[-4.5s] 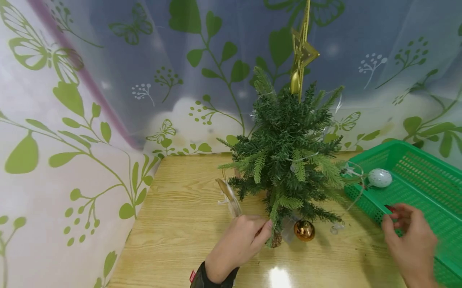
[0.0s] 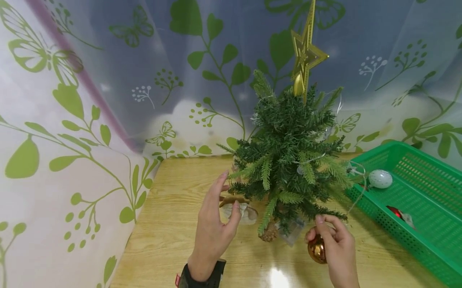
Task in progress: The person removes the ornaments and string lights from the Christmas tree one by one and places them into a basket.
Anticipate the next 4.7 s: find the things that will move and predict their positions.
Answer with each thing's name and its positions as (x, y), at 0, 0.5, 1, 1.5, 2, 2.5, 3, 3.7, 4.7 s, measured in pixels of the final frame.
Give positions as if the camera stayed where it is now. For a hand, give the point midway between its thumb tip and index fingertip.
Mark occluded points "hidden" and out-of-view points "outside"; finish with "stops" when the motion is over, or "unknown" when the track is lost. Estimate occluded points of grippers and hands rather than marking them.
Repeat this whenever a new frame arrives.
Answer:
shiny gold ball ornament: (318, 250) (324, 253) (323, 252) (327, 245) (312, 236) (319, 230) (313, 235) (332, 233) (427, 224)
right hand: (312, 214) (314, 216) (313, 220) (324, 215) (319, 215) (323, 210) (301, 218) (338, 218) (381, 222)

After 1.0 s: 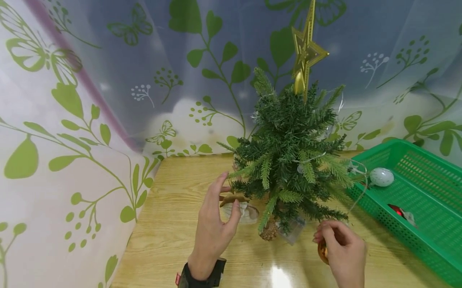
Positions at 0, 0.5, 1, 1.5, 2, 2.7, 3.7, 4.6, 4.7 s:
shiny gold ball ornament: (323, 251) (327, 244) (313, 235) (320, 229) (313, 234) (333, 232) (428, 223) (405, 213) (405, 213)
right hand: (313, 219) (325, 214) (320, 214) (324, 208) (301, 217) (339, 216) (382, 220) (375, 223) (372, 222)

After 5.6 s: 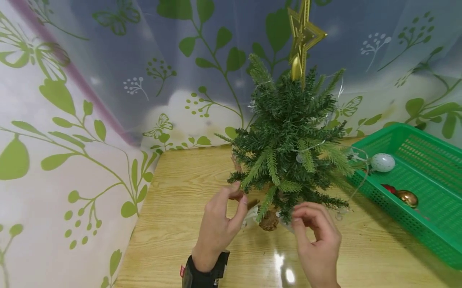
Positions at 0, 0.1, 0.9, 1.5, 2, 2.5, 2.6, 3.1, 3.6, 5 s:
pine cone ornament: (269, 221) (269, 221) (274, 224) (267, 229) (267, 230) (267, 231) (268, 230) (302, 225) (319, 245) (357, 222)
white and gold angel ornament: (250, 212) (251, 214) (284, 216) stops
left hand: (245, 192) (247, 195) (255, 202) (249, 193) (241, 187) (242, 189) (242, 189) (241, 189) (233, 182) (238, 187)
right hand: (292, 212) (277, 210) (265, 215) (266, 222) (269, 224) (271, 223) (274, 222) (312, 215) (327, 215) (377, 209)

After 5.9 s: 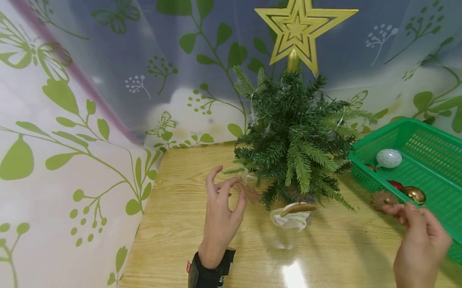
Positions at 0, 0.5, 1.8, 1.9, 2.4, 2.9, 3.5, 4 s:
pine cone ornament: (384, 202) (420, 194) (446, 210) (445, 210) (443, 209) (424, 200) hidden hidden
right hand: (394, 207) (393, 202) (393, 211) (392, 212) (391, 213) (392, 211) (387, 207) (351, 205)

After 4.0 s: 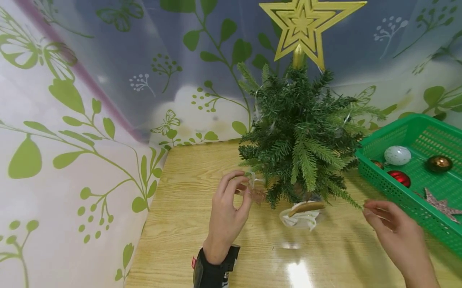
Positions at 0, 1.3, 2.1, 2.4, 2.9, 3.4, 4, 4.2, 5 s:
white and gold angel ornament: (301, 215) (300, 218) (298, 219) (299, 218) (311, 238) (316, 225) (308, 219) (303, 218) (308, 214)
right hand: (358, 203) (308, 205) (307, 206) (307, 203) (310, 203) (318, 192) (309, 185) stops

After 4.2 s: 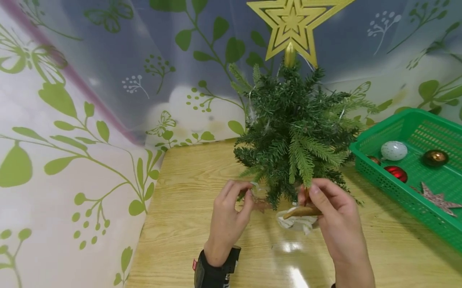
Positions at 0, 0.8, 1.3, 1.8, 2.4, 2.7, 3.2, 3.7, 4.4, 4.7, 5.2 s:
white and gold angel ornament: (298, 218) (303, 214) (312, 215) (320, 228) (319, 223) (320, 225) (309, 208) (317, 227) (314, 230) (307, 218) (302, 221)
right hand: (304, 186) (304, 186) (325, 187) (332, 191) (326, 191) (324, 191) (319, 191) (316, 180) (313, 186) (308, 186) (296, 191)

